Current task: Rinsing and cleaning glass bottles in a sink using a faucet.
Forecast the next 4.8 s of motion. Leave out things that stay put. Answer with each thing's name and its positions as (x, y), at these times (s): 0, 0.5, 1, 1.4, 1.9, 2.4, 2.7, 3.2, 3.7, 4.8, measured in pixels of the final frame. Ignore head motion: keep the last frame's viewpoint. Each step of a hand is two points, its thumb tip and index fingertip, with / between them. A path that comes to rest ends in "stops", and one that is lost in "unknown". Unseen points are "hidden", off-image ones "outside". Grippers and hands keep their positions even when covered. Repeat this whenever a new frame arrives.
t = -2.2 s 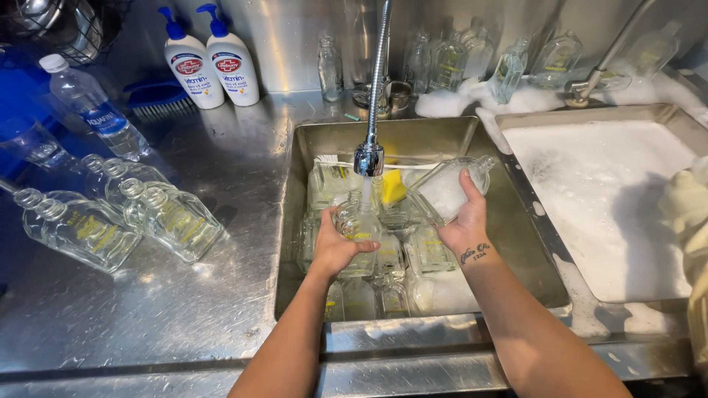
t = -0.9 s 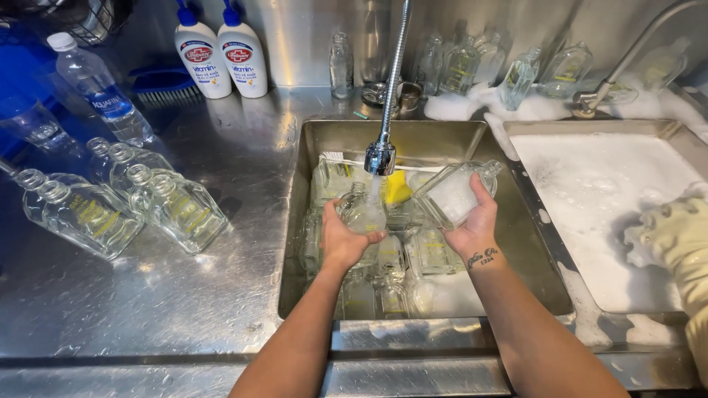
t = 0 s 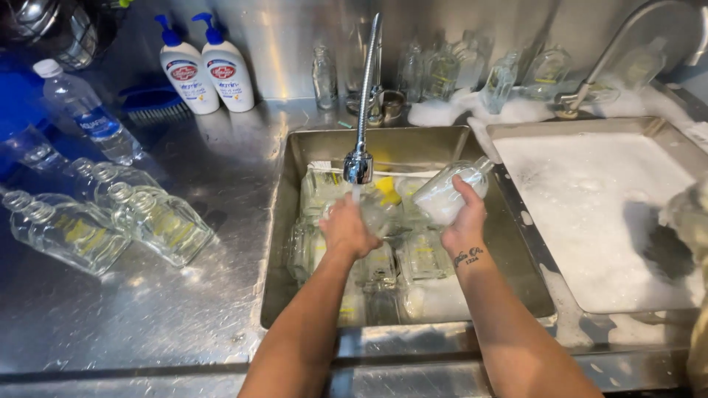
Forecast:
clear flat glass bottles with yellow print: (363, 212) (311, 203) (277, 179) (282, 183) (290, 183) (285, 182) (287, 183) (289, 178) (284, 173) (277, 172)
clear flat glass bottle with yellow print: (448, 193) (401, 215) (357, 240) (356, 244) (355, 245) (354, 245) (356, 247) (354, 248) (356, 243) (358, 243)
left hand: (377, 245)/(354, 201) (316, 218)/(335, 192) (292, 199)/(319, 171) (305, 203)/(328, 177) (310, 204)/(333, 178) (311, 201)/(330, 178) (314, 199)/(332, 178) (316, 197)/(332, 177) (317, 189)/(329, 173) (327, 202)/(328, 190)
right hand: (452, 179)/(462, 180) (388, 234)/(403, 191) (349, 264)/(359, 213) (339, 268)/(351, 218) (342, 266)/(357, 217) (344, 266)/(354, 214) (341, 269)/(352, 216) (346, 269)/(354, 217) stops

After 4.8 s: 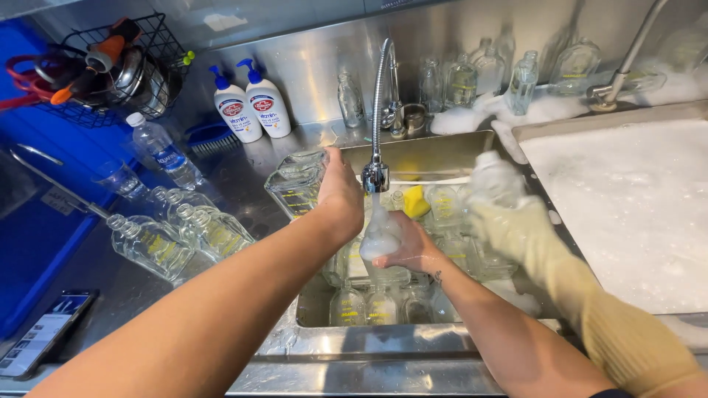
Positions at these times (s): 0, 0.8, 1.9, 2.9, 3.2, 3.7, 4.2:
clear flat glass bottles with yellow print: (301, 182) (200, 285) (170, 269) stops
clear flat glass bottle with yellow print: (383, 245) (381, 239) (382, 222) (379, 233) (377, 226) (378, 226) (371, 217)
left hand: (343, 206)/(347, 196) (231, 290)/(159, 270) (401, 253)/(370, 212) (396, 252)/(373, 218) (391, 239)/(369, 214) (389, 234)/(371, 210) (383, 231)/(363, 199)
right hand: (370, 265)/(382, 218) (373, 259)/(389, 219) (366, 233)/(386, 203) (395, 216)/(407, 206) (387, 198)/(390, 189) (398, 203)/(397, 194) (386, 189)/(376, 185)

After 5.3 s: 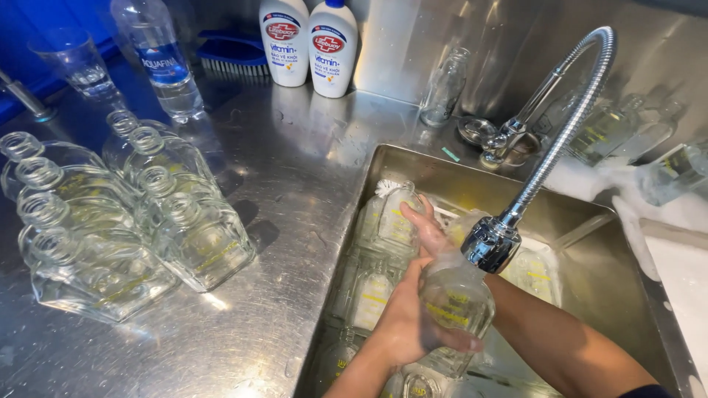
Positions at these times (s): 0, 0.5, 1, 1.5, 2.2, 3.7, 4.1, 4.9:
clear flat glass bottle with yellow print: (455, 303) (455, 302) (449, 305) (439, 328) (425, 318) (416, 340) (426, 339) (443, 352)
clear flat glass bottle with yellow print: (398, 218) (388, 222) (428, 225) (551, 291) (565, 332) (565, 334) (549, 318) (586, 352)
left hand: (483, 344)/(444, 263) (480, 339)/(446, 259) (477, 349)/(441, 267) (455, 378)/(431, 291) (442, 357)/(411, 280) (443, 384)/(404, 302) (449, 386)/(410, 303) outside/(423, 319)
right hand: (403, 203)/(420, 194) (385, 210)/(395, 216) (479, 229)/(436, 214) (572, 285)/(551, 271) (596, 319)/(569, 303) (585, 321)/(564, 308) (574, 312)/(557, 306) (597, 317)/(621, 328)

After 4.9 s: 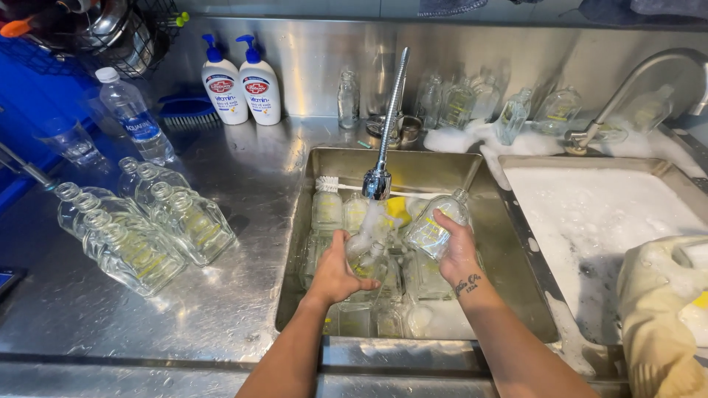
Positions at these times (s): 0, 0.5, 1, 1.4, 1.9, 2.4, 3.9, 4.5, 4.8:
clear flat glass bottle with yellow print: (366, 258) (364, 259) (364, 260) (364, 260) (363, 259) (350, 254) (306, 196) (309, 183) (312, 180)
clear flat glass bottle with yellow print: (436, 226) (436, 225) (437, 226) (437, 224) (437, 226) (436, 226) (373, 250) (372, 256) (370, 255)
left hand: (379, 287)/(352, 243) (378, 285)/(349, 241) (380, 288)/(352, 243) (378, 287)/(351, 242) (377, 286)/(351, 241) (368, 271)/(334, 235) (335, 214)/(363, 198) (346, 205)/(369, 192) (350, 202)/(373, 189)
right hand: (421, 197)/(461, 212) (424, 203)/(465, 216) (427, 205)/(468, 217) (428, 207)/(465, 215) (432, 212)/(456, 212) (431, 213)/(453, 214) (364, 275)/(376, 224) (364, 277)/(374, 230) (362, 276)/(374, 229)

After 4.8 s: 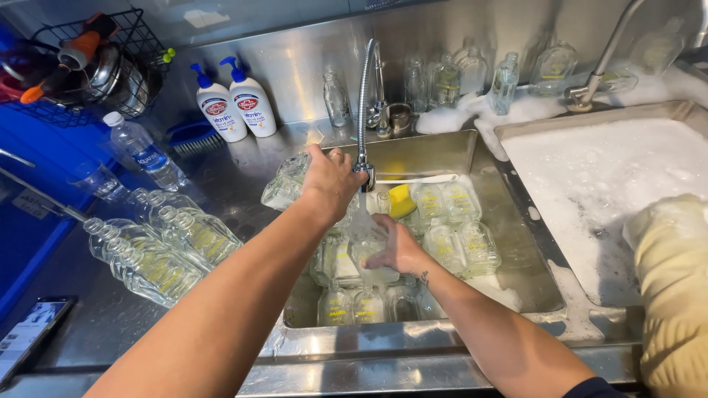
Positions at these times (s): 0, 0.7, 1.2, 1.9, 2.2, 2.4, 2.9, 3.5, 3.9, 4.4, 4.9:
clear flat glass bottle with yellow print: (294, 184) (295, 177) (294, 178) (299, 175) (301, 166) (300, 156) (308, 154) (295, 154) (287, 183) (262, 233) (285, 219)
left hand: (333, 199)/(355, 183) (336, 194)/(359, 181) (336, 193)/(361, 180) (343, 189)/(365, 176) (344, 187)/(366, 176) (341, 182)/(365, 171) (352, 178)/(372, 170) (338, 179)/(363, 167) (315, 201)/(345, 163) (281, 238)/(229, 207) (266, 216)/(271, 210)

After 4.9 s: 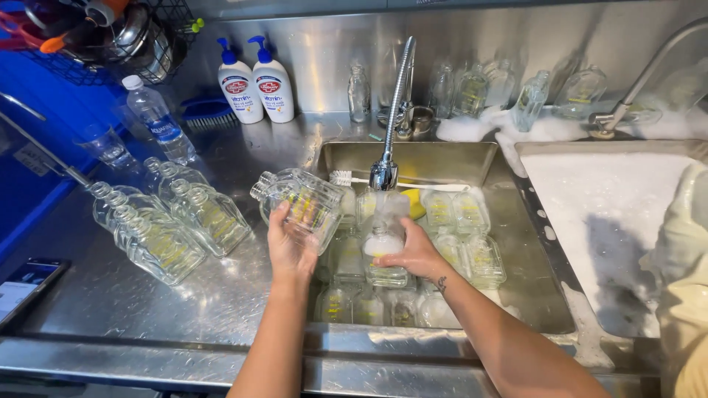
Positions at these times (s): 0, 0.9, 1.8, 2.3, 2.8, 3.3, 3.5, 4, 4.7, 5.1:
clear flat glass bottle with yellow print: (303, 207) (317, 217) (319, 219) (324, 216) (321, 214) stops
left hand: (285, 201)/(290, 196) (295, 207)/(309, 206) (288, 206)/(309, 204) (303, 203)/(306, 206) (294, 206)/(304, 208) (277, 209)/(293, 208) (278, 207)/(296, 205) (292, 201)/(302, 204) (294, 205)/(298, 203) (300, 204)/(293, 201)
right hand: (382, 264)/(394, 223) (381, 270)/(387, 229) (382, 270)/(388, 228) (386, 269)/(391, 228) (383, 270)/(388, 230) (389, 271)/(392, 232) (384, 268)/(388, 233) (368, 257)/(390, 222) (371, 249)/(396, 220) (371, 249)/(396, 219)

